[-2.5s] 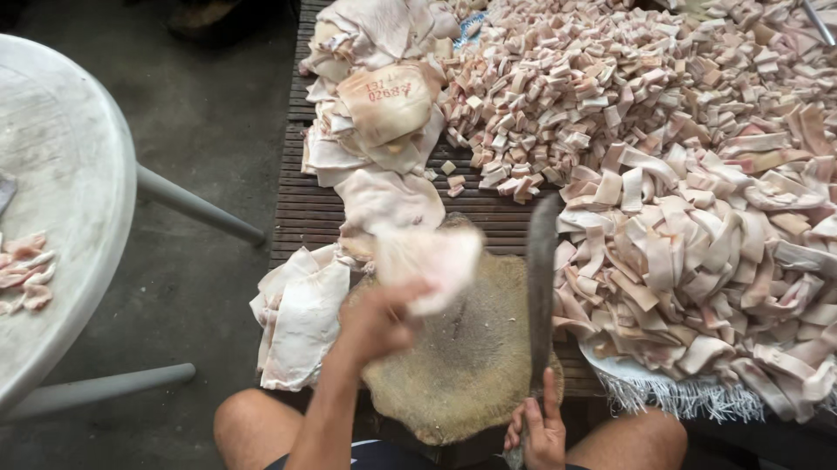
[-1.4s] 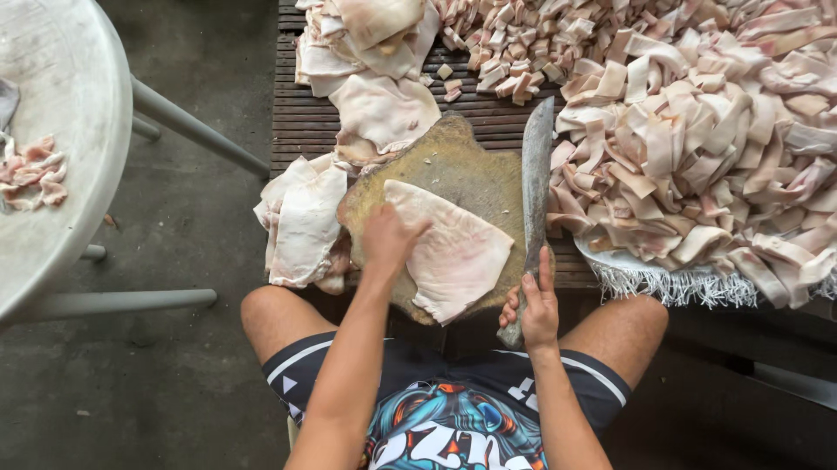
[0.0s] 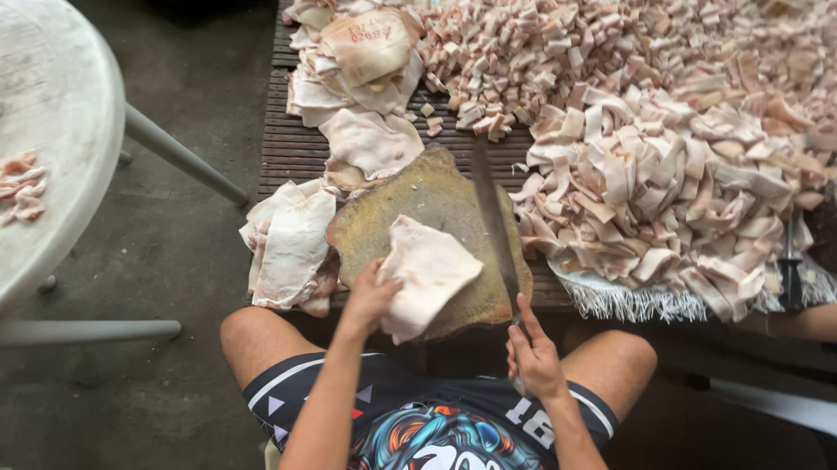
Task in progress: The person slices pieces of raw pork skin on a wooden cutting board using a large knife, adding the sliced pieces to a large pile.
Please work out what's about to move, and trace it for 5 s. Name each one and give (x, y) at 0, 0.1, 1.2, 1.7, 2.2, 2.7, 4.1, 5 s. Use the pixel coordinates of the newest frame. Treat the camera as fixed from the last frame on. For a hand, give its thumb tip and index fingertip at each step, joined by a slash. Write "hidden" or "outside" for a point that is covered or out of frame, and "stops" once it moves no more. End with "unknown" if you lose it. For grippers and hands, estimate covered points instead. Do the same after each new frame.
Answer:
large knife: (501, 255) (488, 250) (442, 269) (463, 252) (551, 195) (455, 273) (452, 277) (464, 227)
triangular pork skin piece: (425, 274) (412, 278) (408, 282) (427, 277) (419, 269) (406, 287) (398, 282) (447, 271)
left hand: (403, 282)/(396, 263) (394, 286)/(390, 269) (373, 279)/(379, 270) (405, 255)/(406, 242) (387, 264)/(388, 257) (379, 262)/(379, 255) (372, 263)/(371, 263) (447, 284)/(427, 264)
right hand: (511, 331)/(520, 294) (508, 339)/(514, 302) (472, 353)/(469, 321) (486, 347)/(492, 310) (545, 371)/(529, 354) (483, 347)/(483, 313) (476, 346)/(476, 314) (493, 339)/(499, 297)

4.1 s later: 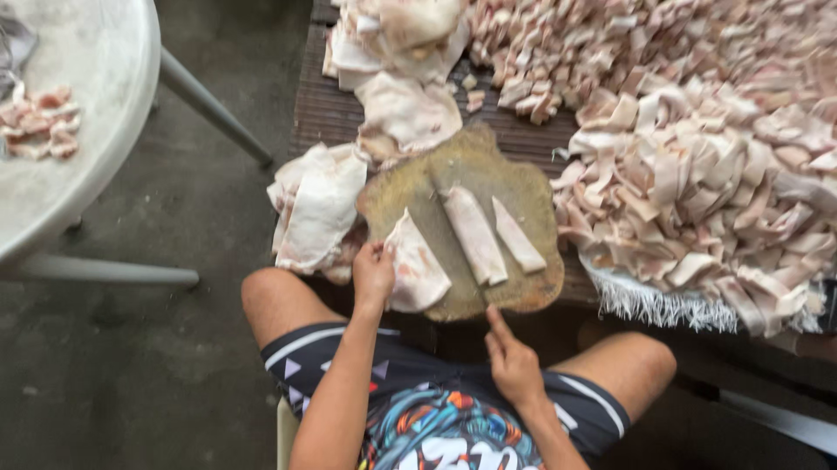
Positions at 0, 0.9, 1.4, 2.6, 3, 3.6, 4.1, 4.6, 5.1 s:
large knife: (471, 268) (491, 218) (550, 251) (500, 183) (459, 257) (476, 272) (489, 233) (495, 197) (465, 252)
triangular pork skin piece: (413, 268) (465, 261) (460, 250) (451, 257) (448, 266) (419, 257) (438, 250) (435, 250) (422, 250)
left hand: (389, 247)/(388, 246) (465, 275)/(446, 253) (445, 255)/(446, 231) (435, 282)/(427, 281) (427, 276)/(425, 276) (409, 218)/(404, 220) (405, 253)/(397, 248) (396, 256)/(392, 249) (393, 258)/(388, 249)
right hand: (489, 340)/(492, 307) (511, 335)/(521, 293) (548, 360)/(567, 319) (526, 357)/(541, 319) (481, 340)/(483, 305) (507, 363)/(509, 325) (509, 342)/(515, 304) (524, 374)/(540, 335) (491, 344)/(497, 310)

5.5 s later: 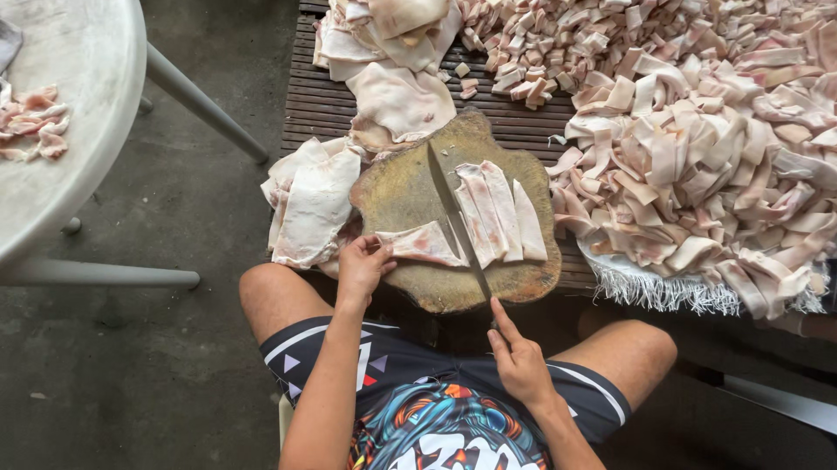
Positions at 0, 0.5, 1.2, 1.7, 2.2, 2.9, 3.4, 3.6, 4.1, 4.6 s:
large knife: (464, 242) (510, 170) (473, 238) (478, 189) (474, 231) (545, 240) (680, 214) (698, 209) (591, 240) (521, 261)
triangular pork skin piece: (422, 244) (421, 245) (428, 249) (427, 254) (442, 247) hidden hidden hidden hidden hidden
bunch of pork skin strips: (498, 214) (498, 214) (498, 214) (498, 214) (498, 214) (495, 193) (583, 154) (699, 106) hidden hidden
squarish pork skin piece: (402, 101) (402, 101) (402, 101) (402, 101) (402, 101) (402, 101) (402, 101) (402, 101) (407, 125) (418, 136)
left hand: (388, 247)/(385, 240) (388, 246)/(386, 238) (410, 232)/(418, 225) (373, 260)/(380, 257) (444, 233)/(425, 226) (495, 231)/(471, 194) (592, 185)/(554, 149) (603, 150)/(594, 136) (399, 146)/(380, 153) (402, 134)/(391, 143)
right hand: (493, 335)/(497, 298) (502, 368)/(520, 345) (492, 330)/(497, 293) (497, 364)/(514, 345) (495, 336)/(501, 301) (538, 334)/(556, 301) (613, 340)/(612, 317) (619, 330)/(641, 311) unknown

